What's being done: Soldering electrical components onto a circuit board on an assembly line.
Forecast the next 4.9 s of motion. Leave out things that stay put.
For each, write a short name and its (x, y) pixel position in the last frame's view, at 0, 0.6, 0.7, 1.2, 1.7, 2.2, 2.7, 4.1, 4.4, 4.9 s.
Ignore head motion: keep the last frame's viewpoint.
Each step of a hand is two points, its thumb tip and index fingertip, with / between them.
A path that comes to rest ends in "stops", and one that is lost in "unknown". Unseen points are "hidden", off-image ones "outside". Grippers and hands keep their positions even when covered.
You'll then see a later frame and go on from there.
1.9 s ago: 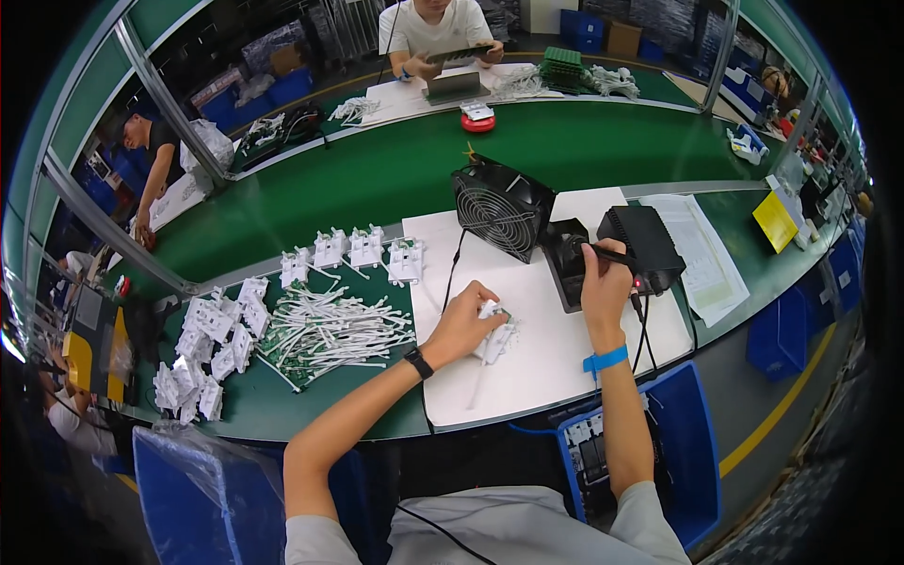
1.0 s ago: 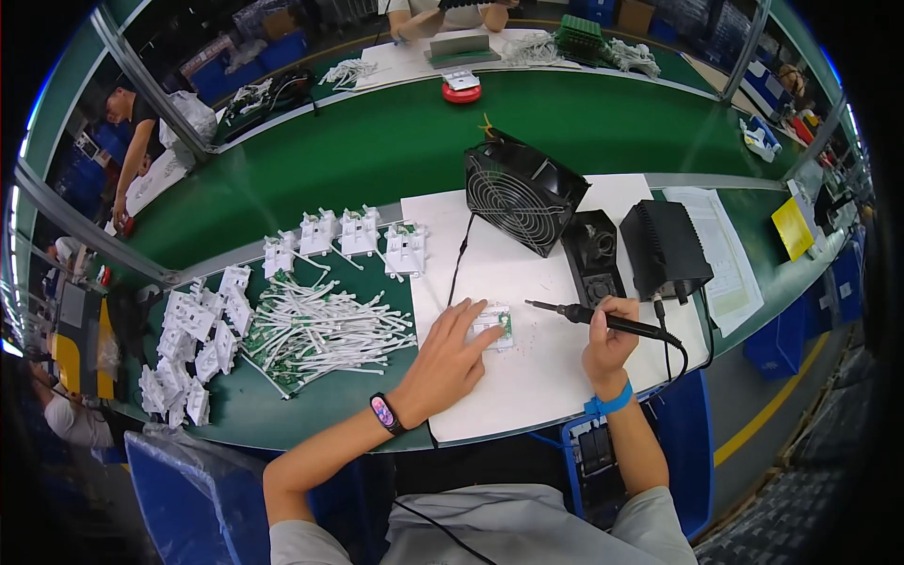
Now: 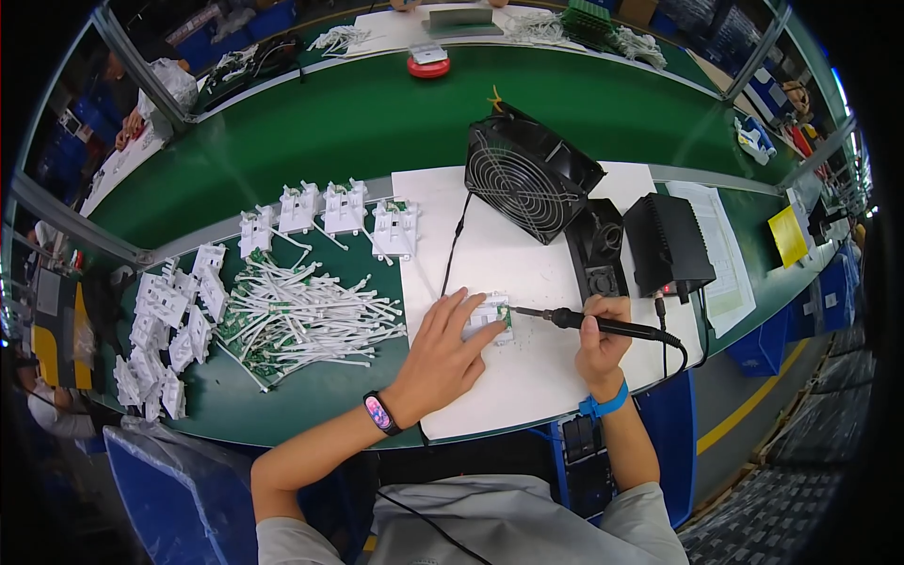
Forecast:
white plastic housing with green board and wire: (489, 318) (488, 319) (489, 319) (485, 317) (482, 320) (482, 319) (481, 320) (519, 318) stops
left hand: (471, 352)/(499, 324) (470, 352)/(498, 320) (470, 351)/(499, 318) (464, 347)/(500, 314) (456, 348)/(495, 318) (456, 347)/(495, 318) (455, 347)/(494, 317) (520, 356)/(514, 321) stops
right hand: (580, 317)/(591, 310) (582, 310)/(592, 306) (583, 309)/(592, 306) (601, 307)/(605, 306) (583, 320)/(589, 317) (580, 321)/(588, 318) (580, 320)/(586, 317) (591, 311)/(596, 317) (579, 321)/(592, 325) (580, 322)/(591, 325)

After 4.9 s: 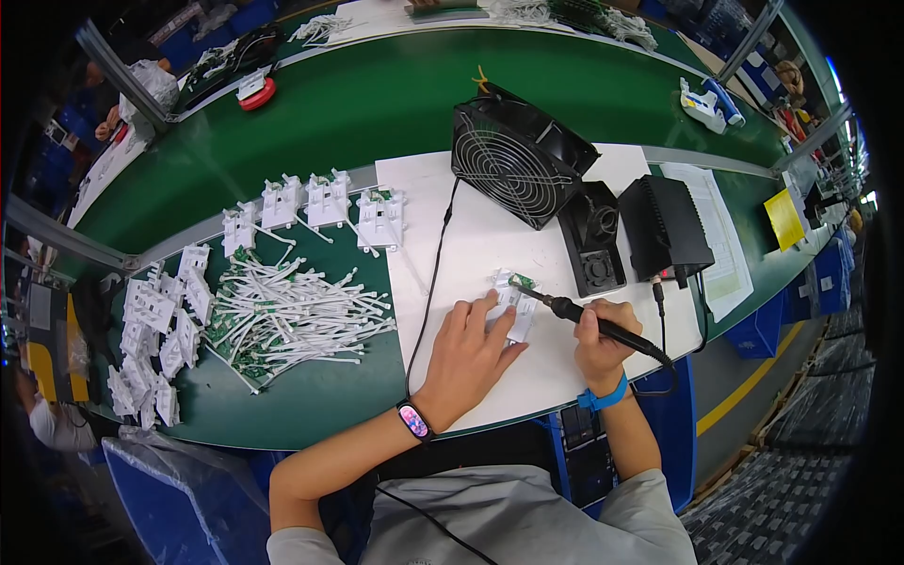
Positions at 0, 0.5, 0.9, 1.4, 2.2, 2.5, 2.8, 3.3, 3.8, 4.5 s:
black soldering iron: (588, 319) (591, 314) (607, 316) (609, 318) (608, 319) (620, 319) (687, 278) (635, 232) stops
white plastic housing with green board and wire: (513, 305) (512, 305) (512, 305) (513, 305) (515, 305) (515, 305) (516, 304) (512, 304) (486, 290) (320, 213)
right hand: (577, 310)/(588, 312) (584, 301)/(593, 311) (609, 300)/(612, 313) (610, 302)/(614, 313) (613, 303)/(615, 314) (635, 307)/(636, 317) (695, 267)/(689, 277) (612, 219)/(616, 218) (604, 236)/(631, 203) (602, 237)/(627, 205)

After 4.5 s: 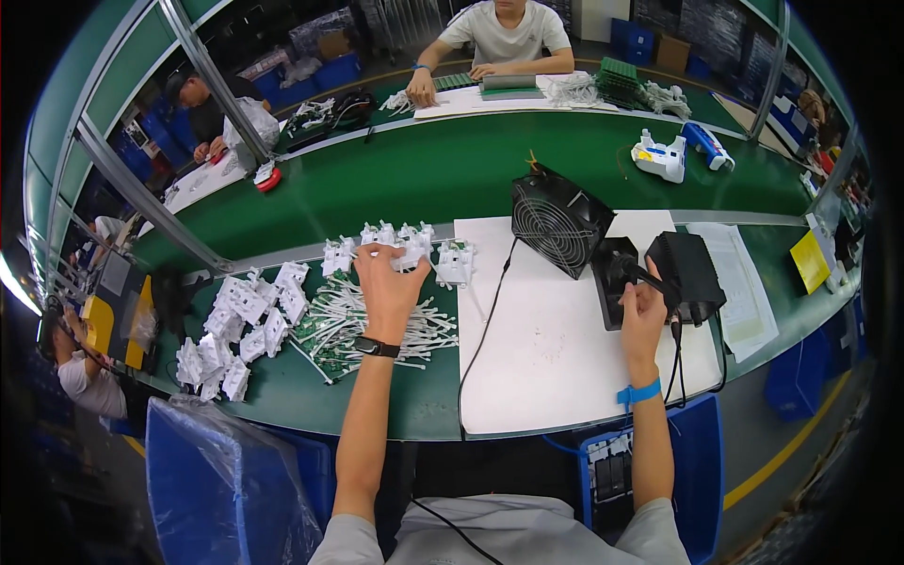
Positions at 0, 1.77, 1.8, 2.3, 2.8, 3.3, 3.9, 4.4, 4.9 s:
white plastic housing: (275, 329) (301, 325) (299, 326) (328, 339) (358, 338) (366, 359) (428, 342) (477, 277) (498, 316)
white wire with small green board: hidden (360, 320) (359, 319) (349, 314) (370, 314) (410, 362) (465, 358) (493, 290) (474, 349)
left hand: (420, 261)/(398, 253) (289, 303)/(318, 299) (284, 301)/(318, 300) (296, 297)/(355, 317) (331, 300)/(382, 320) (365, 314)/(396, 352) (442, 329)/(441, 324) (490, 270)/(478, 275) (510, 303)/(504, 283)
right hand: (626, 285)/(647, 257) (365, 324)/(364, 317) (365, 324)/(364, 317) (361, 315)/(355, 300) (379, 321)/(375, 308) (398, 330)/(397, 321) (449, 323)/(447, 318) (494, 324)/(489, 300) (605, 300)/(619, 305)

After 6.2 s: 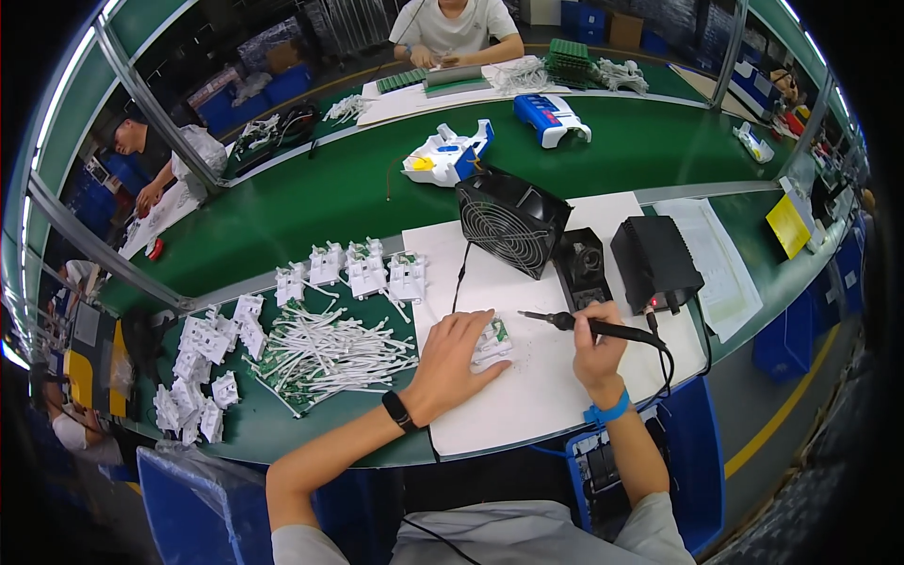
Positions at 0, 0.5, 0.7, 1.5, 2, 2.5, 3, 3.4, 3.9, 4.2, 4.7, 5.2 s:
black soldering iron: (588, 325) (574, 333) (570, 334) hidden hidden (564, 336) (567, 335) (566, 335) (571, 345) stops
left hand: (498, 356)/(488, 313) (486, 364)/(495, 340) (486, 364)/(496, 340) unknown
right hand: (574, 314)/(581, 317) (565, 327)/(569, 329) (562, 328)/(565, 329) unknown

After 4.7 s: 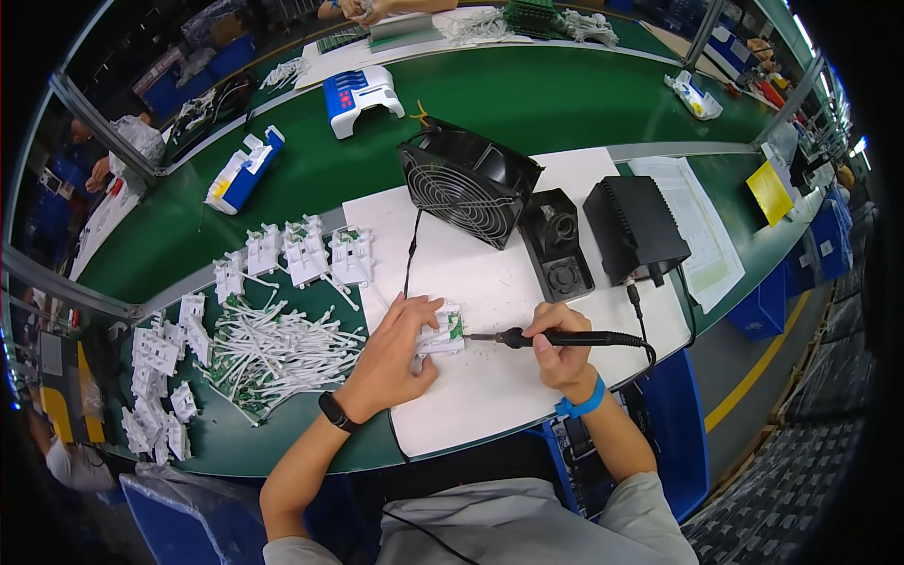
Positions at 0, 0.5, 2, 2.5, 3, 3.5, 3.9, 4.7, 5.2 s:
black soldering iron: (541, 338) (540, 336) (555, 332) (554, 321) (545, 334) (541, 333) (536, 336) (537, 335) (555, 337)
white plastic housing: (439, 331) (439, 329) (446, 331) (466, 335) stops
left hand: (426, 356)/(432, 323) (426, 356)/(435, 323) (434, 357)/(448, 323) (477, 366)/(469, 328) (481, 371)/(471, 341) stops
right hand: (529, 338)/(530, 332) (528, 335)/(529, 330) (543, 323)/(544, 321) (552, 314)/(551, 310) (536, 326)/(540, 323) (529, 327)/(537, 321) (530, 330)/(535, 324) (529, 329)/(538, 323) (561, 335)/(560, 327)

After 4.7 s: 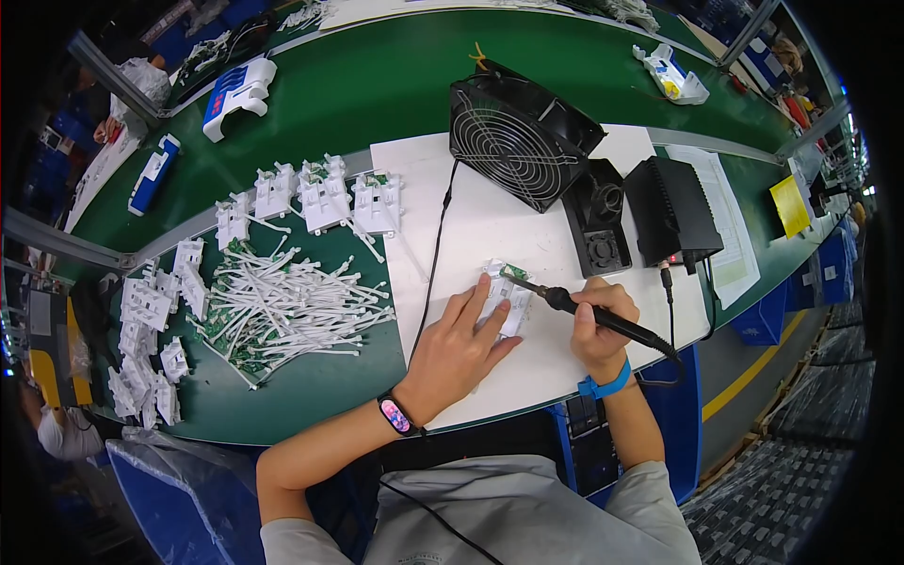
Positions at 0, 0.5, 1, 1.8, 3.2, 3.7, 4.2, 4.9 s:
black soldering iron: (582, 309) (602, 314) (601, 311) (644, 307) (641, 218) stops
white plastic housing: (504, 297) (504, 297) (504, 298) (504, 299) (397, 213) (380, 214) (369, 223) (369, 223)
left hand: (511, 341)/(501, 305) (508, 341)/(500, 306) (509, 341)/(500, 305) (508, 341)/(499, 305) (426, 232)/(399, 204) (417, 235)/(390, 219) (212, 276)/(188, 254) (210, 300)/(175, 244)
right hand: (569, 301)/(577, 296) (603, 312)/(600, 303) (603, 304)/(598, 299) (656, 299)/(649, 300) (600, 276)/(604, 252) (566, 284)/(562, 269) (369, 393)/(353, 376) (249, 259)/(245, 249)

